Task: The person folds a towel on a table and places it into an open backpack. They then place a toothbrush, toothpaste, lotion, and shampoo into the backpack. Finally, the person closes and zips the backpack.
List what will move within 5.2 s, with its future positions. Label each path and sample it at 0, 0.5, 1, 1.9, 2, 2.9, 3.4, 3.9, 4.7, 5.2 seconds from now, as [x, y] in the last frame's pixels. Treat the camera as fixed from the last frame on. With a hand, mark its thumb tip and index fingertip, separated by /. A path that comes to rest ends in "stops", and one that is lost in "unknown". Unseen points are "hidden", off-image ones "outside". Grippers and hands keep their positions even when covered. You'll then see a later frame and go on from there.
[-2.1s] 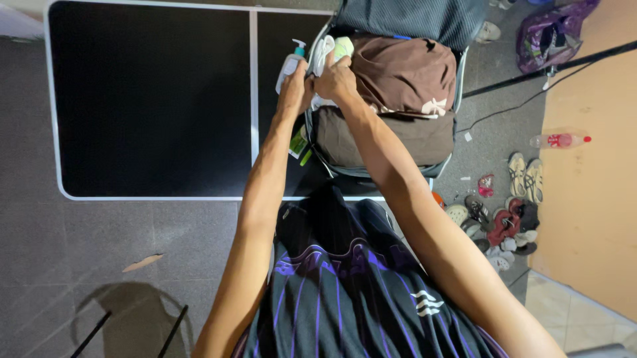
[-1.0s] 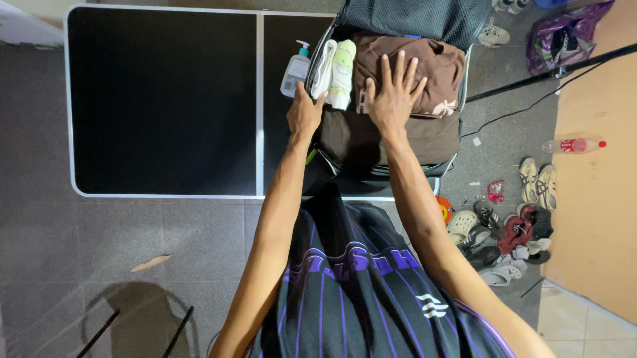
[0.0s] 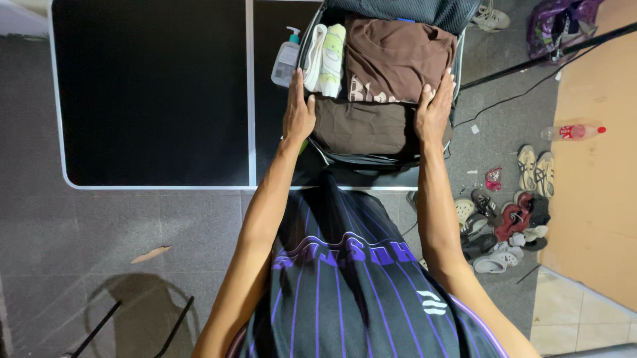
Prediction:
green and white toothbrush: [304, 146] [304, 146] [279, 141] [241, 134] [240, 133] [230, 116] [211, 92] [213, 95] [216, 105] [213, 114]
Pepsodent toothpaste tube: [297, 132] [297, 132] [300, 130] [187, 112] [182, 112] [92, 123] stops
left hand: [315, 96]/[297, 69] [299, 125]/[287, 107] [304, 146]/[308, 134] [224, 139]/[222, 127] [222, 139]/[220, 129] [195, 116]/[200, 114] [143, 87]/[152, 91] [146, 95]/[154, 96] [217, 153]/[224, 147] [213, 161]/[219, 154]
right hand: [429, 87]/[450, 69] [453, 106]/[462, 93] [429, 120]/[448, 103] [269, 148]/[271, 127] [267, 149]/[267, 130] [254, 112]/[254, 114] [250, 103]/[251, 87] [252, 101]/[253, 84] [198, 55]/[191, 44] [197, 64]/[188, 58]

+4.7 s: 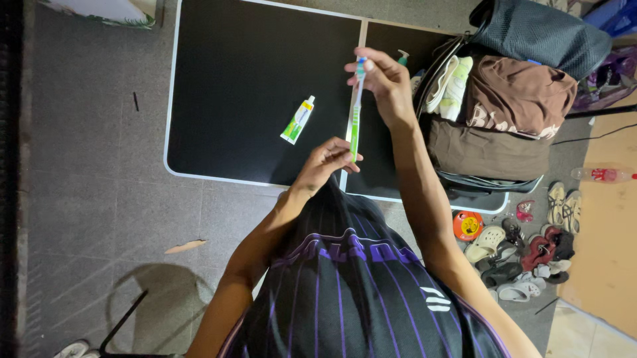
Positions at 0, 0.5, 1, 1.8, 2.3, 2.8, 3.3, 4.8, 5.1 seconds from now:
green and white toothbrush: [356, 109] [348, 117] [348, 105] [352, 114] [352, 114] [349, 105] [341, 106] [446, 136] [492, 142]
left hand: [349, 155]/[353, 151] [352, 163]/[354, 157] [319, 125]/[324, 122] [306, 94]/[315, 107] [309, 111]/[317, 130] [336, 145]/[336, 151] [305, 98]/[320, 96] [401, 136]/[401, 132] [448, 145]/[445, 140]
right hand: [369, 62]/[359, 51] [351, 70]/[339, 62] [384, 81]/[382, 79] [400, 120]/[394, 113] [401, 99]/[389, 99] [353, 97]/[347, 87] [349, 125]/[337, 120] [492, 141]/[487, 133] [529, 143]/[523, 137]

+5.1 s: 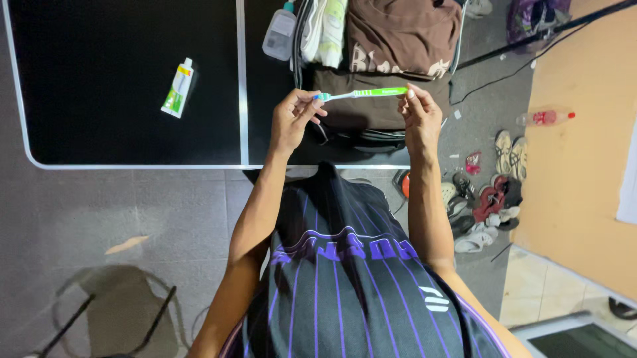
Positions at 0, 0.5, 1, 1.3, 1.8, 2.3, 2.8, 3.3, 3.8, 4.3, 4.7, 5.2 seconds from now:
green and white toothbrush: [361, 93] [387, 92] [387, 86] [389, 88] [387, 93] stops
Pepsodent toothpaste tube: [178, 88] [178, 88] [178, 88] [178, 88] [178, 88] [178, 88] [178, 88] [178, 88] [178, 88] [178, 88] [197, 81] [192, 79]
left hand: [318, 101]/[319, 96] [349, 92]/[349, 85] [357, 86]/[355, 79] [359, 89]/[356, 77] [359, 85]/[350, 55] [345, 82]/[334, 48] [255, 61]/[233, 26] [183, 54]/[157, 20] [188, 69]/[171, 42] [211, 97]/[197, 72] [219, 106]/[204, 84] [218, 107]/[204, 90]
right hand: [411, 94]/[407, 87] [427, 98]/[425, 91] [421, 91]/[419, 87] [423, 92]/[422, 88] [430, 94]/[453, 75] [388, 88]/[411, 60] [291, 69]/[305, 34] [198, 58]/[212, 20] [195, 66]/[207, 33] [208, 88]/[215, 62] [214, 91]/[219, 69] [210, 88]/[207, 68]

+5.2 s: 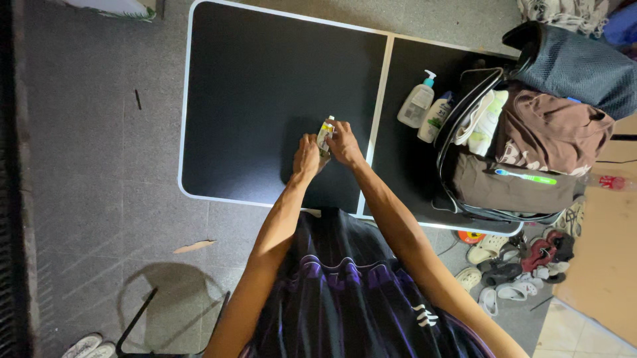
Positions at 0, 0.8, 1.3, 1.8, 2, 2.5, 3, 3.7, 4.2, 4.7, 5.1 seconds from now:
Pepsodent toothpaste tube: [324, 136] [350, 158] [363, 157] [375, 167] [377, 164] [386, 166] [384, 166] [381, 164] [375, 189] [377, 181] [388, 183]
left hand: [327, 154]/[317, 138] [343, 115]/[351, 120] [328, 135]/[337, 132] [319, 142]/[339, 152] [322, 138]/[339, 150] [336, 146]/[349, 134] [340, 151]/[350, 134] [339, 151]/[348, 135] [335, 145]/[347, 150] [332, 144]/[340, 159] [339, 151]/[337, 174]
right hand: [327, 139]/[328, 121] [355, 130]/[352, 106] [388, 145]/[379, 138] [407, 151]/[399, 143] [409, 150]/[401, 142] [422, 154]/[414, 140] [417, 153]/[428, 127] [414, 154]/[411, 138] [414, 172]/[397, 162] [418, 161]/[397, 158] [432, 158]/[409, 156]

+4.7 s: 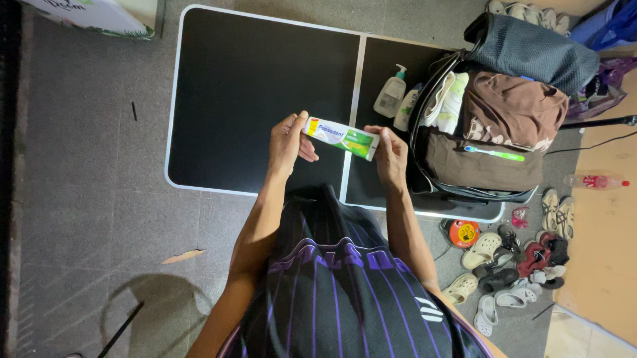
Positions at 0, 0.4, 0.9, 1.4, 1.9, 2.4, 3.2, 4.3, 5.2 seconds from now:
Pepsodent toothpaste tube: [339, 136] [349, 138] [355, 128] [363, 128] [359, 130] [352, 127] [342, 130] [359, 144] [483, 162]
left hand: [303, 114]/[311, 130] [309, 120]/[309, 144] [315, 120]/[311, 150] [321, 122]/[321, 149] [319, 124]/[317, 141] [310, 115]/[318, 132] [304, 123]/[313, 117] [324, 135]/[324, 144] [434, 155]/[431, 159]
right hand: [385, 131]/[367, 132] [397, 128]/[377, 128] [391, 130]/[382, 130] [396, 127]/[384, 129] [391, 133]/[396, 107] [378, 137]/[380, 126] [367, 138]/[366, 128] [396, 146]/[391, 145] [501, 159]/[498, 150]

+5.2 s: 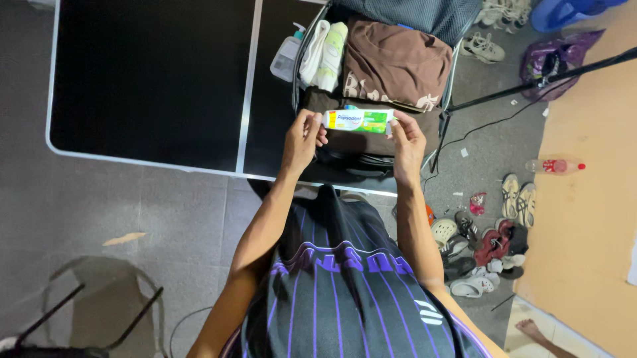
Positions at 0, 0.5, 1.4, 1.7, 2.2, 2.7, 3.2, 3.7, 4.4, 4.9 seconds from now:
Pepsodent toothpaste tube: [357, 120] [370, 127] [361, 133] [358, 133] [359, 126] stops
left hand: [320, 116]/[321, 123] [336, 120]/[335, 124] [342, 137]/[343, 124] [342, 137]/[342, 125] [332, 121]/[329, 107] [333, 110]/[330, 102] [333, 111]/[330, 93] [321, 103]/[312, 78] [231, 69]/[220, 41] [215, 67]/[203, 39]
right hand: [393, 122]/[392, 113] [404, 128]/[403, 120] [368, 144]/[374, 132] [368, 143]/[376, 133] [383, 126]/[388, 116] [384, 124]/[384, 114] [388, 121]/[394, 106] [371, 110]/[390, 84] [272, 82]/[284, 52] [241, 74]/[256, 47]

